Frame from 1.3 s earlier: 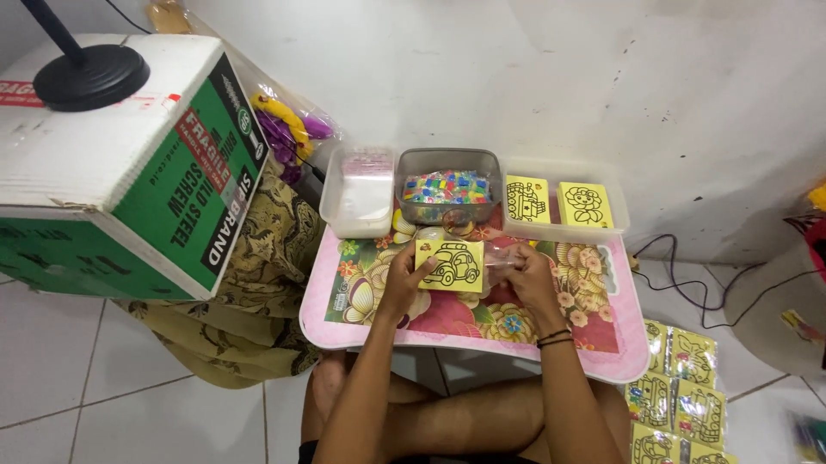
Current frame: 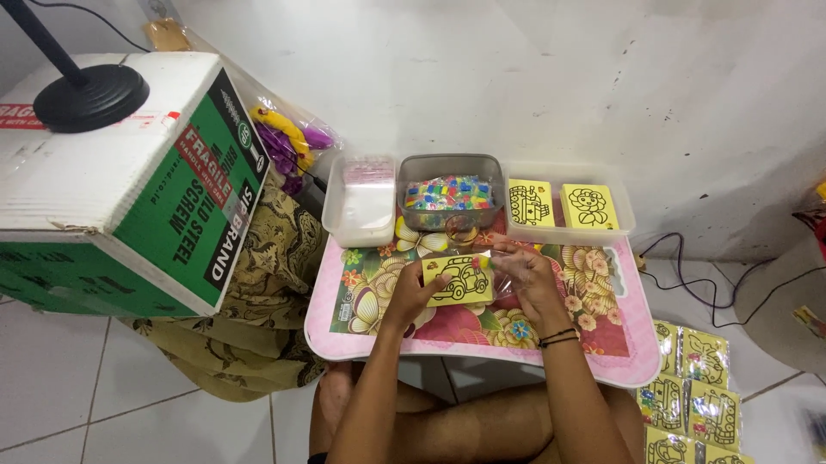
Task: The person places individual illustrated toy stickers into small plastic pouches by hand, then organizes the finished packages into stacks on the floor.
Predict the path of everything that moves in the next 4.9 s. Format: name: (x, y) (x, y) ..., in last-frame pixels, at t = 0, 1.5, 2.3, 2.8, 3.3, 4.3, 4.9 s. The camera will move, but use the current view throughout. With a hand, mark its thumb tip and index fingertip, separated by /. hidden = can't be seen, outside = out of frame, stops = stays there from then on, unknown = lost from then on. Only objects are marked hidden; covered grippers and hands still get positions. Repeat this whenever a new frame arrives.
clear plastic pouch with colorful strip: (497, 271) (481, 283) stops
left hand: (448, 276)/(446, 275) (456, 281)/(445, 287) (454, 279)/(451, 286) (456, 280)/(452, 286) (454, 279)/(450, 286) (457, 279)/(448, 292) (451, 275)/(445, 295)
right hand: (494, 263)/(500, 263) (477, 279)/(479, 276) (482, 277)/(481, 273) (481, 274)/(483, 272) (474, 277)/(475, 267) (469, 277)/(475, 273) (472, 274)/(479, 275)

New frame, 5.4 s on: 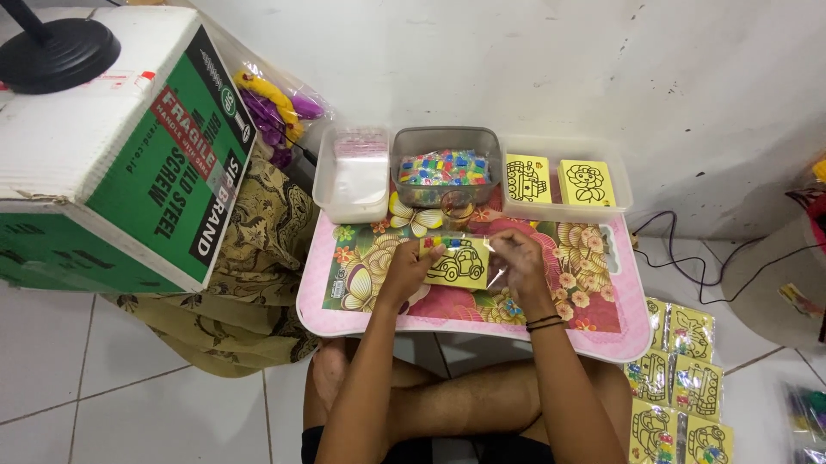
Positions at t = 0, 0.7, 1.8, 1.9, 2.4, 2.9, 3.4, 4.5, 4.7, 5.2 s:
yellow card with car drawing: (456, 262) (449, 251) (424, 232) stops
clear plastic pouch with colorful strip: (470, 258) (466, 246) (434, 222) stops
left hand: (444, 247)/(443, 262) (437, 239)/(438, 253) (401, 229)/(408, 230) stops
right hand: (494, 237)/(491, 236) (515, 233)/(505, 246) (477, 231)/(474, 221) (473, 227)/(478, 222) (470, 225)/(469, 219) (470, 220)/(485, 224) (471, 218)/(485, 221) (517, 244)/(517, 239) stops

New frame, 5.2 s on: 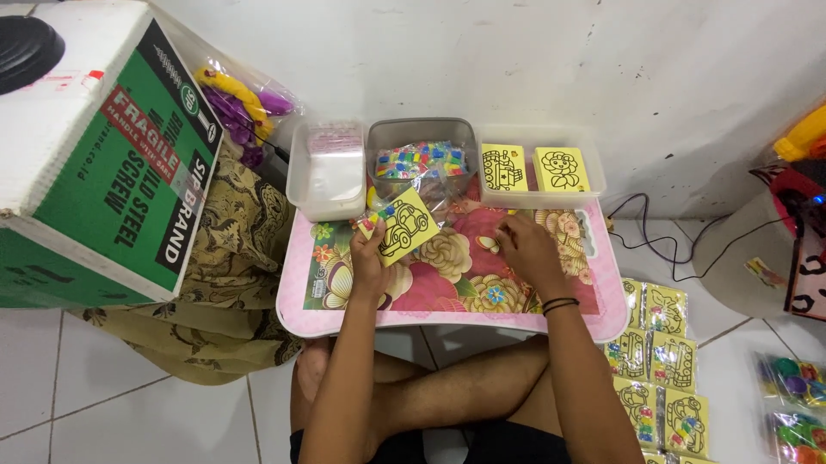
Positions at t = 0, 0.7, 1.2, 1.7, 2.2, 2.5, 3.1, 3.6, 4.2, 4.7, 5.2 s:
yellow card with car drawing: (401, 226) (403, 227) (432, 239) (437, 231) (440, 234) (441, 234) (442, 236) (442, 236) (446, 240) (445, 242) (451, 248)
clear plastic pouch with colorful strip: (412, 217) (415, 218) (447, 231) (454, 225) (456, 227) (459, 228) (459, 230) (460, 230) (466, 235) (466, 237) (473, 243)
thin wooden stick: hidden (513, 214) (504, 230) hidden hidden hidden (512, 220) (513, 219) hidden hidden hidden
left hand: (379, 224)/(384, 221) (382, 224)/(388, 223) (413, 226)/(421, 230) (414, 223)/(422, 225) (417, 224)/(424, 226) (420, 224)/(426, 227) (420, 224)/(426, 229) (420, 223)/(428, 230) (427, 227)/(432, 237) (428, 227)/(433, 240) (438, 233)/(440, 246)
right hand: (498, 236)/(500, 235) (514, 226)/(506, 209) (514, 238)/(501, 231) (504, 234)/(506, 228) (508, 235)/(510, 229) (516, 230)/(517, 225) (503, 232)/(508, 229) (506, 231)/(509, 231) (529, 223)/(519, 216) (518, 229)/(524, 224) (499, 241)/(502, 232)

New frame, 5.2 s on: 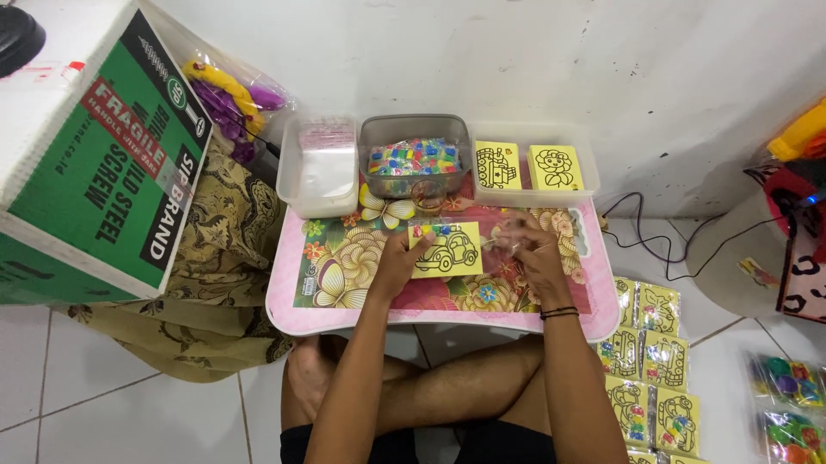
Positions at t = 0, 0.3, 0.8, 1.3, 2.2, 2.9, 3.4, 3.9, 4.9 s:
yellow card with car drawing: (445, 250) (452, 254) (460, 252) (458, 250) (457, 250) (458, 250) (448, 236) (481, 236) (447, 242)
clear plastic pouch with colorful strip: (467, 245) (474, 249) (480, 249) (477, 246) (476, 246) (477, 247) (466, 230) (489, 228) (447, 230)
left hand: (432, 235)/(433, 248) (437, 238)/(439, 250) (454, 248)/(450, 247) (453, 251)/(448, 243) (452, 250)/(448, 242) (451, 249)/(447, 242) (444, 238)/(438, 230) (448, 241)/(454, 241) (456, 252)/(426, 212)
right hand: (493, 243)/(496, 234) (488, 250)/(492, 234) (483, 251)/(487, 239) (489, 243)/(491, 237) (483, 246)/(481, 243) (489, 249)/(484, 249) (499, 236)/(516, 196) (516, 227)/(544, 192) (470, 251)/(484, 199)

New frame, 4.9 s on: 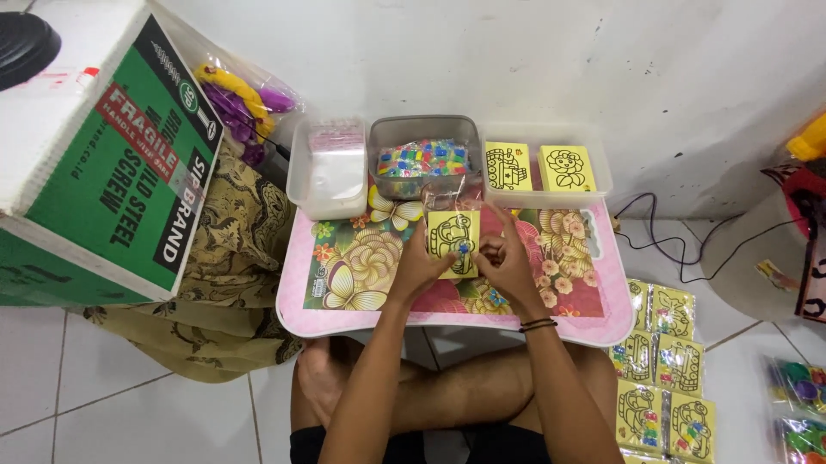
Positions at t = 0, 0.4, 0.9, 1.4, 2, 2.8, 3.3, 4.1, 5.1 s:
yellow card with car drawing: (453, 244) (452, 245) (456, 248) (457, 253) (455, 258) (453, 265) (455, 265) (460, 260) (465, 265)
clear plastic pouch with colorful strip: (453, 232) (452, 233) (455, 238) (458, 242) (457, 246) (457, 253) (458, 253) (461, 247) (466, 254)
left hand: (462, 254)/(433, 214) (467, 254)/(442, 224) (443, 234)/(439, 224) (440, 236)/(441, 228) (439, 237)/(443, 231) (446, 236)/(446, 234) stops
right hand: (476, 253)/(491, 201) (473, 257)/(485, 206) (478, 257)/(492, 206) (479, 248)/(480, 239) (483, 249)/(485, 220) (484, 248)/(480, 234) (487, 243)/(485, 232) (484, 247)/(504, 209) (489, 245)/(492, 217)

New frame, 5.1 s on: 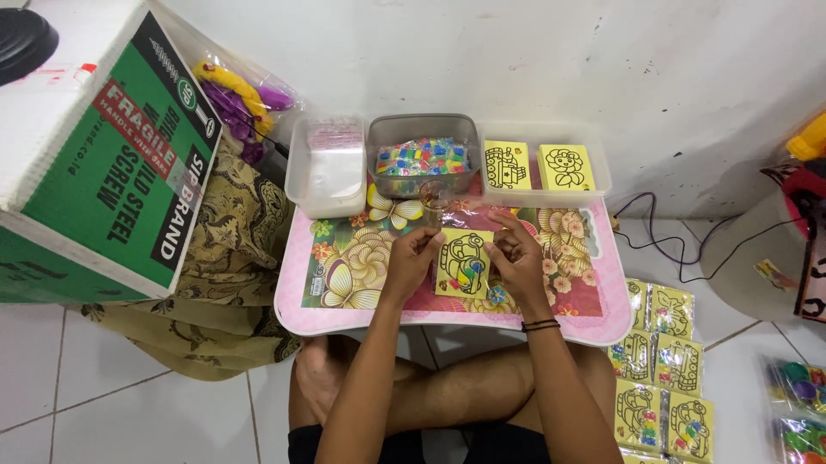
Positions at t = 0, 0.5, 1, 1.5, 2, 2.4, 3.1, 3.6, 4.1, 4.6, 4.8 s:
left hand: (441, 233)/(447, 237) (444, 236)/(449, 238) (437, 233)/(431, 211) (438, 235)/(443, 226) (438, 234)/(442, 226) (438, 232)/(441, 232) (439, 231)/(442, 228) (436, 231)/(439, 227) (440, 234)/(441, 236) stops
right hand: (488, 243)/(490, 215) (488, 244)/(488, 218) (487, 244)/(489, 221) (484, 244)/(483, 234) (483, 243)/(482, 233) (490, 242)/(486, 235) (486, 240)/(488, 225) (488, 238)/(492, 219) (490, 238)/(494, 220) (488, 238)/(488, 233) (492, 236)/(490, 234)

